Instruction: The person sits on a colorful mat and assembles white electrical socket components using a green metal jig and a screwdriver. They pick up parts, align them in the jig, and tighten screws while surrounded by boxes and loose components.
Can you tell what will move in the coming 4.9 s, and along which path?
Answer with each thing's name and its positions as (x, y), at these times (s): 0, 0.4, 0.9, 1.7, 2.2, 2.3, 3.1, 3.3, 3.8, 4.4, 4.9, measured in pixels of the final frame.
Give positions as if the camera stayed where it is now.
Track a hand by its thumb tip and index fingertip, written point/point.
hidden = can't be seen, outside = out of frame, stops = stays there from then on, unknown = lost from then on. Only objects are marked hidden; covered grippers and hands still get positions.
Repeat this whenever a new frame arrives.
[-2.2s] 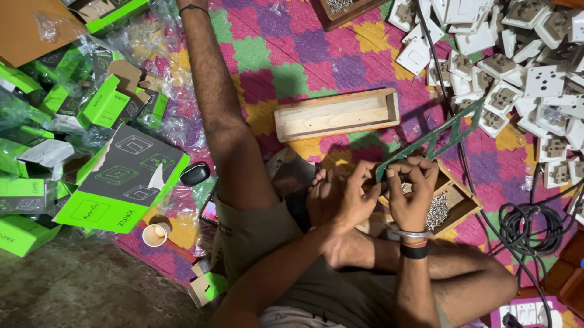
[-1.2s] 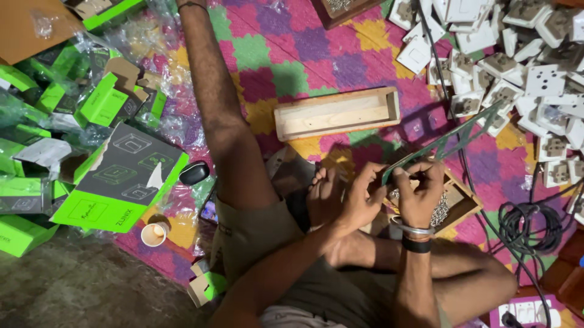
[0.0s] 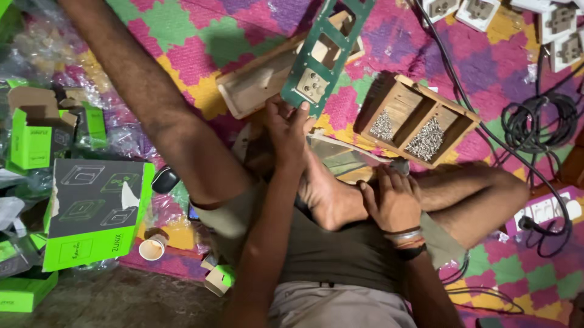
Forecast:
green plate with square cutouts: (328, 44) (362, 40) (441, 106) (371, 25) (408, 47) (408, 58) (407, 86) (415, 90) (395, 76) (391, 96) (386, 97)
white socket module: (312, 86) (330, 90) (374, 133) (334, 91) (346, 98) (348, 100) (347, 113) (349, 118) hidden hidden hidden
white switch module: hidden hidden hidden outside (501, 23) (509, 49) (373, 101) (375, 106) (357, 100) (362, 110) (359, 109)
left hand: (307, 107)/(289, 98) (321, 107)/(305, 94) (351, 143)/(372, 115) (353, 103)/(314, 64) (362, 106)/(332, 63) (359, 113)/(336, 68) (351, 128)/(345, 78) (359, 134)/(346, 80) (354, 126)/(335, 72) (354, 130)/(347, 80) (346, 134)/(346, 80)
right hand: (363, 182)/(379, 164) (379, 174)/(382, 168) (429, 109)/(414, 107) outside (490, 41)/(500, 20) (508, 63)/(519, 44) (387, 115)/(406, 112) (418, 111)/(415, 114) (422, 126)/(429, 124) (429, 130)/(430, 133) (381, 131)/(379, 125)

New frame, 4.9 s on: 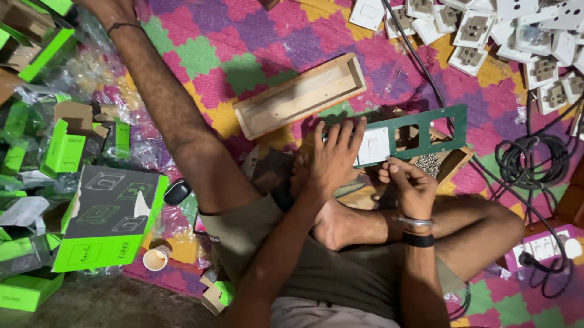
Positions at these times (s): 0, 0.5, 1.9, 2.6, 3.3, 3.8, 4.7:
left hand: (359, 168)/(363, 119) (360, 168)/(362, 121) (355, 162)/(355, 120) (363, 169)/(355, 121) (352, 166)/(353, 121) (365, 163)/(351, 117) (358, 172)/(367, 126)
right hand: (393, 168)/(391, 161) (392, 162)/(394, 167) (373, 171)/(370, 162) (368, 168)/(367, 164) (363, 163)/(371, 169) (416, 172)/(423, 169) (399, 145)/(397, 142)

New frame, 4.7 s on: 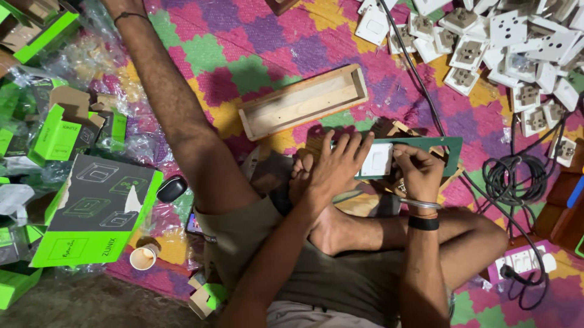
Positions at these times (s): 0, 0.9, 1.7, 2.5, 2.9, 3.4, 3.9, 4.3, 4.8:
green plate with square cutouts: (401, 155) (395, 144) (394, 151) (399, 153) (401, 146) (404, 158) (403, 158) (407, 156) (411, 155)
white socket module: hidden hidden hidden hidden hidden (355, 187) (345, 189) (349, 189) (366, 181)
white switch module: (377, 159) (373, 150) (368, 161) (371, 162) (378, 150) (382, 168) (373, 171) (374, 170) (385, 168)
left hand: (358, 177)/(370, 133) (364, 171)/(357, 126) (357, 169)/(365, 126) (359, 175)/(369, 129) (366, 173)/(362, 124) (373, 168)/(364, 149) (356, 167)/(352, 156) (353, 168)/(351, 158) (379, 199)/(366, 146)
right hand: (398, 152)/(396, 149) (413, 185)/(416, 183) (375, 149)/(373, 145) (371, 145)/(377, 141) (415, 153)/(416, 163) (408, 167)/(400, 174) (410, 169)/(405, 175) (409, 169)/(404, 174) (416, 169)/(403, 175)

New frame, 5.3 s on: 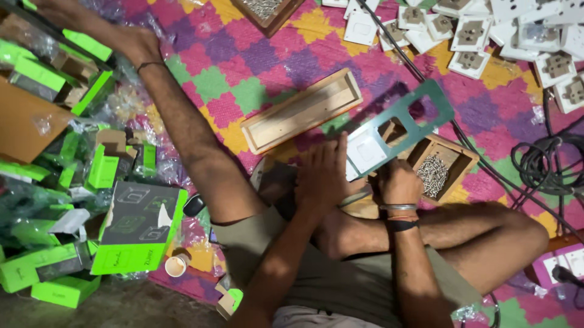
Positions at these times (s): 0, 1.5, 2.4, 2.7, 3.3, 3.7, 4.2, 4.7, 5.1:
green plate with square cutouts: (391, 132) (388, 141) (393, 137) (396, 146) stops
white switch module: (366, 150) (366, 154) (368, 155) (375, 160) stops
left hand: (364, 181)/(342, 135) (359, 178)/(347, 134) (365, 180)/(348, 136) (370, 185)/(354, 139) stops
right hand: (380, 168)/(388, 165) (394, 170)/(393, 164) (392, 168)/(391, 166) (400, 170)/(400, 172) (405, 170)/(408, 168) (406, 174)/(406, 170) (400, 171)/(400, 172) (400, 172)/(404, 173) (400, 169)/(406, 170)

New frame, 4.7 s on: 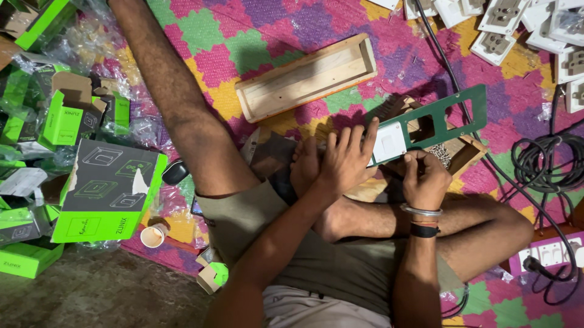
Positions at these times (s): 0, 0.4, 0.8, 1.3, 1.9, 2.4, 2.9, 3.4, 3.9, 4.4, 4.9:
green plate with square cutouts: (413, 130) (414, 130) (415, 129) (417, 127) (420, 124) (422, 127) (428, 132) (428, 140) (425, 125) (421, 117) (417, 126)
white socket module: hidden hidden hidden hidden hidden (370, 154) (371, 154) (365, 171) (372, 156) (372, 153) hidden
white switch module: (390, 141) (390, 142) (390, 142) (392, 141) (393, 137) (392, 139) (397, 144) (397, 154) (396, 136) stops
left hand: (372, 166)/(375, 117) (372, 167)/(374, 117) (378, 169)/(373, 115) (378, 170)/(374, 117) (383, 170)/(371, 113) (385, 171)/(370, 112) (385, 167)/(375, 123) (376, 149)/(378, 140) (389, 174)/(378, 113) (385, 167)/(373, 112) (376, 168)/(375, 110)
right hand: (410, 155)/(414, 157) (409, 152)/(415, 154) (421, 146)/(420, 148) (407, 127)/(413, 126) (442, 143)/(444, 143) (443, 169)/(446, 169) (428, 154)/(421, 160) (427, 162)/(421, 168) (446, 157)/(436, 158) (431, 162)/(436, 160) (400, 150)/(400, 144)

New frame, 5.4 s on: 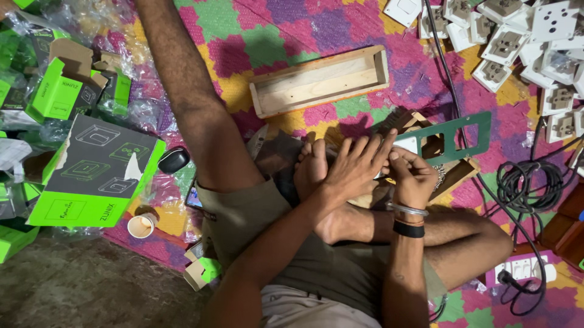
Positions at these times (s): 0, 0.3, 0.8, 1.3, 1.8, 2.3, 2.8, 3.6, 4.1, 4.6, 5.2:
green plate with square cutouts: (425, 146) (426, 144) (423, 143) (430, 142) (434, 143) (410, 119) (390, 128) (380, 129) (387, 131) (392, 133) (393, 130)
white socket module: hidden hidden hidden (380, 167) (373, 170) (366, 173) (359, 177) (350, 175) (356, 178) (362, 176) (363, 174)
white switch module: (405, 149) (406, 147) (404, 146) (402, 151) (405, 153) (390, 142) (380, 146) (370, 146) (376, 148) (382, 146) (384, 142)
left hand: (374, 170)/(392, 130) (382, 165)/(391, 131) (371, 162)/(390, 131) (386, 182)/(386, 132) (391, 194)/(422, 164) (375, 175)/(382, 125) (348, 166)/(377, 151) (338, 159)/(362, 149) (344, 168)/(369, 154) (350, 160)/(379, 145) (351, 155)/(383, 141)
right hand: (395, 154)/(394, 149) (394, 153)/(395, 149) (390, 151)/(391, 146) (441, 176)/(445, 173) (448, 153)/(439, 162) (430, 145)/(426, 145) (386, 155)/(388, 151) (391, 146)/(386, 146) (389, 147)/(385, 147) (389, 151)/(387, 143) (405, 152)/(393, 139)

